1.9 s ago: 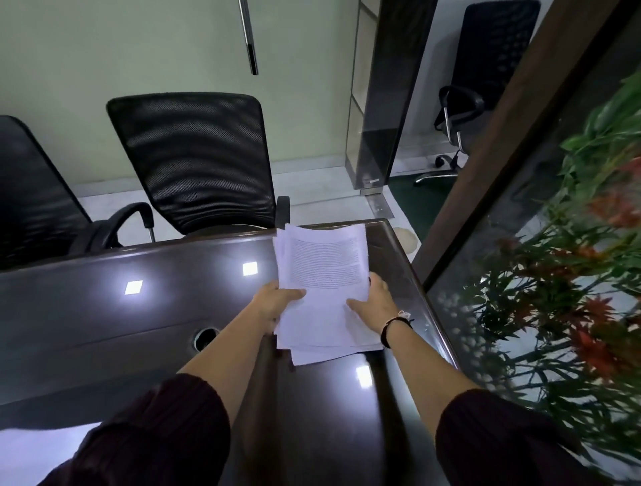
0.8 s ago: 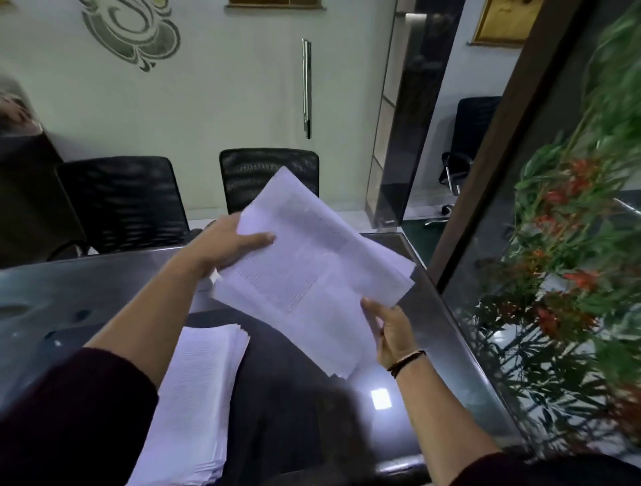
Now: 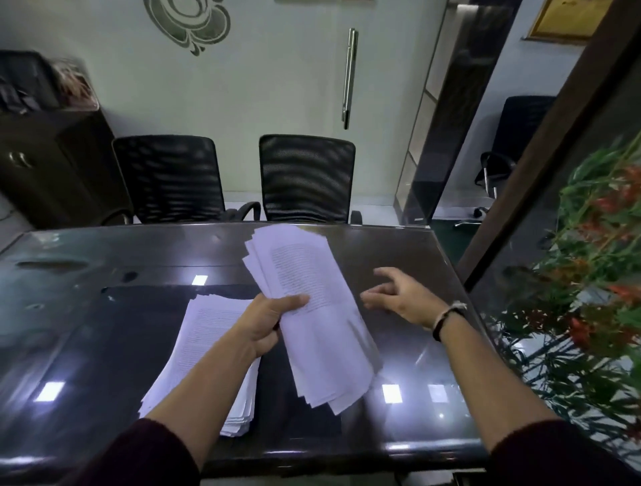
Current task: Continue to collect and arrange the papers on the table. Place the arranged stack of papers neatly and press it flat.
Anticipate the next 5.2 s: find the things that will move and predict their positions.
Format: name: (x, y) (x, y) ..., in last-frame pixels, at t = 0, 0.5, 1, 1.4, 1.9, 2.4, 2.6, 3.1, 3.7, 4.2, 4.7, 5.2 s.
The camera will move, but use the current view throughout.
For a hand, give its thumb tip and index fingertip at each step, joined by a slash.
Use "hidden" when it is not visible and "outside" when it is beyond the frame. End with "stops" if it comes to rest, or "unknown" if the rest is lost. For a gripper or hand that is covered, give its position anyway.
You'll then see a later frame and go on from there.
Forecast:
thin sheaf of printed papers: (312, 316) (301, 334) (224, 336) (214, 354) hidden hidden hidden hidden hidden hidden hidden hidden
thick stack of printed papers: (203, 356) (203, 356) (203, 356) (231, 386) (240, 324) (228, 307) (227, 310) (223, 319) (225, 320) (231, 319) (237, 321) (240, 318)
left hand: (308, 304)/(307, 288) (275, 297)/(258, 299) (192, 307)/(196, 292) (197, 330)/(181, 336) (189, 303)/(192, 300) (177, 292)/(145, 242) (176, 289)/(164, 252) (165, 301)/(160, 269) (178, 299)/(179, 274) (177, 297)/(175, 281) (158, 293)/(172, 293) (175, 295)/(186, 292)
right hand: (362, 301)/(373, 277) (323, 303)/(324, 296) (256, 316)/(265, 307) (231, 345)/(264, 347) (230, 305)/(240, 297) (233, 282)/(244, 246) (232, 285)/(228, 259) (231, 293)/(219, 263) (215, 296)/(212, 267) (222, 265)/(212, 263) (232, 277)/(232, 270) (255, 275)/(257, 272)

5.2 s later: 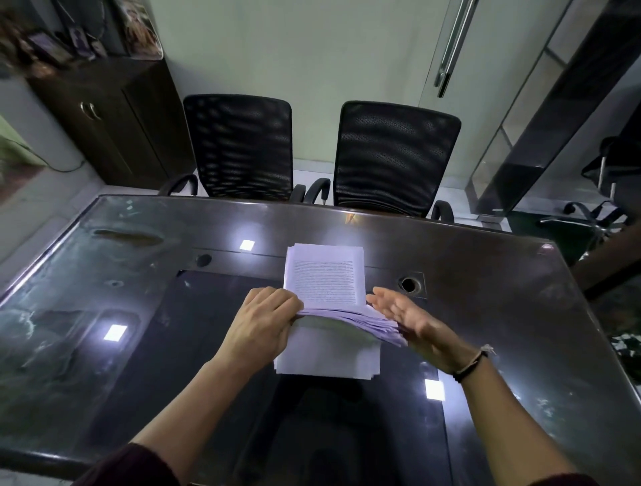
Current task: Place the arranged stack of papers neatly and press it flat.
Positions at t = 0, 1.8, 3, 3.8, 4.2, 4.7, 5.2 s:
thick stack of printed papers: (330, 331) (357, 332) (326, 340) (327, 342) (326, 327) (329, 347) (330, 361)
left hand: (279, 315)/(293, 314) (300, 332)/(296, 328) (298, 348)/(296, 326) (302, 331)/(278, 307) (303, 315)/(266, 317) (317, 346)/(273, 315) (313, 367)/(300, 340)
right hand: (402, 323)/(374, 295) (396, 355)/(393, 299) (357, 352)/(358, 324) (369, 342)/(374, 312) (351, 334)/(350, 317) (359, 344)/(366, 316) (358, 358)/(361, 330)

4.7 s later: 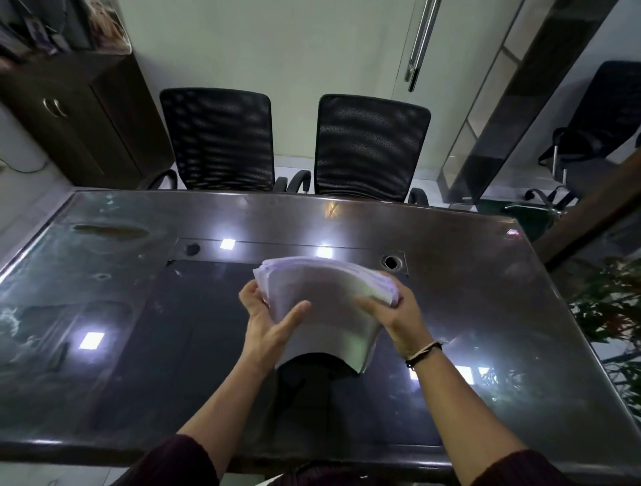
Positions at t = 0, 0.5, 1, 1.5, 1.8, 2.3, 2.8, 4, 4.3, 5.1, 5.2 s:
thick stack of printed papers: (325, 309) (327, 322) (318, 310) (319, 310) (333, 311) (318, 307) (338, 282) (337, 282) (337, 305) (340, 289) (340, 296)
left hand: (315, 306)/(271, 285) (311, 329)/(297, 308) (302, 298)/(296, 260) (294, 306)/(299, 267) (327, 313)/(334, 257) (304, 276)/(296, 269) (280, 284)/(273, 277) (297, 293)/(289, 289) (298, 312)/(289, 304) (297, 303)/(292, 295) (298, 303)/(289, 289)
right hand: (352, 304)/(356, 280) (351, 317)/(353, 292) (357, 299)/(345, 265) (350, 308)/(354, 276) (348, 300)/(395, 251) (348, 291)/(353, 293) (376, 292)/(382, 280) (381, 293)/(382, 278) (382, 316)/(386, 300) (384, 305)/(384, 292) (385, 307)/(389, 289)

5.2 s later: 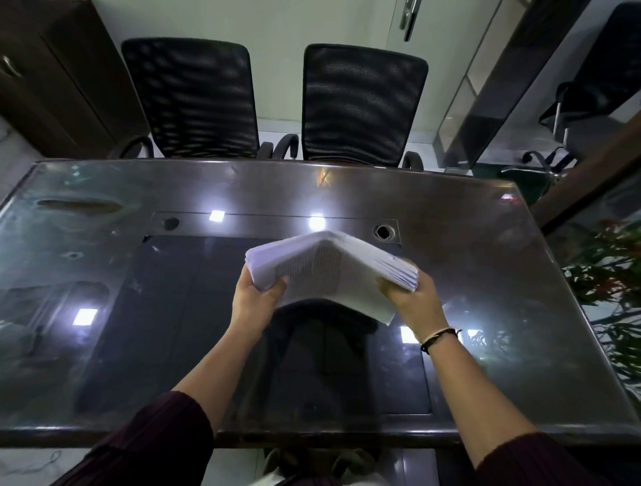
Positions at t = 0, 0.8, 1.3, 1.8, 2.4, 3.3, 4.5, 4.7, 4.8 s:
thick stack of printed papers: (329, 271) (326, 282) (366, 255) (346, 276) (348, 285) (372, 286) (346, 287) (342, 280) (343, 272)
left hand: (284, 279)/(274, 265) (288, 296)/(278, 295) (324, 252)/(312, 258) (321, 281)/(308, 273) (325, 288)/(313, 278) (331, 259)/(313, 260) (301, 292)/(294, 282) (303, 287)/(294, 274) (299, 277)/(283, 258)
right hand: (376, 282)/(381, 262) (380, 294)/(380, 288) (420, 232)/(408, 206) (374, 280)/(378, 254) (379, 289)/(379, 271) (390, 264)/(384, 248) (396, 298)/(400, 278) (394, 289)/(395, 273) (399, 281)/(401, 263)

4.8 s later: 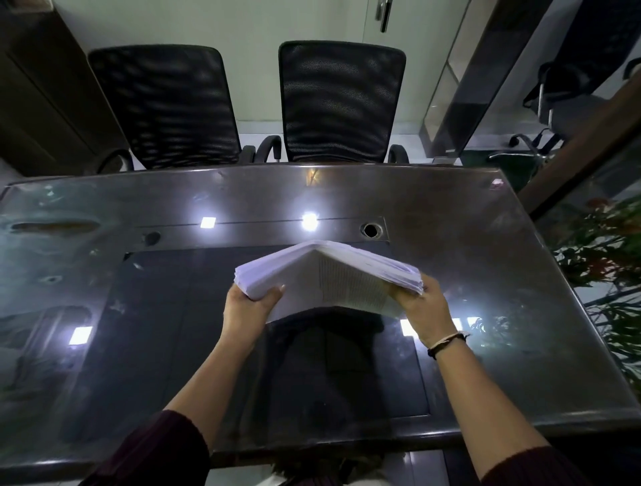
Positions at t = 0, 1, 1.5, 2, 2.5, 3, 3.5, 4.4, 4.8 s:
thick stack of printed papers: (327, 279) (336, 290) (338, 289) (362, 284) (353, 269) (360, 275) (352, 277) (341, 283) (341, 283)
left hand: (282, 286)/(264, 269) (290, 304)/(279, 290) (289, 307)/(282, 297) (327, 270)/(317, 253) (313, 271)/(309, 266) (333, 284)/(325, 271) (326, 280)/(323, 275) (337, 306)/(331, 269) (335, 311)/(335, 268)
right hand: (384, 284)/(385, 265) (385, 305)/(389, 283) (392, 297)/(392, 280) (373, 247)/(364, 232) (383, 272)/(384, 251) (390, 274)/(391, 252) (377, 275)/(379, 264) (327, 258)/(328, 241) (345, 242)/(362, 223)

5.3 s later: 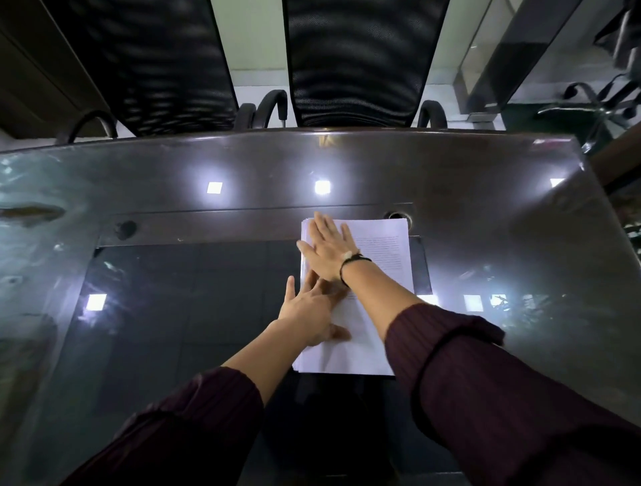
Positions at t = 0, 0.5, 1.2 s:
left hand: (351, 332)/(347, 277) (349, 331)/(350, 275) (318, 292)/(343, 268)
right hand: (303, 241)/(313, 220) (353, 311)/(372, 283) (311, 353)/(333, 320)

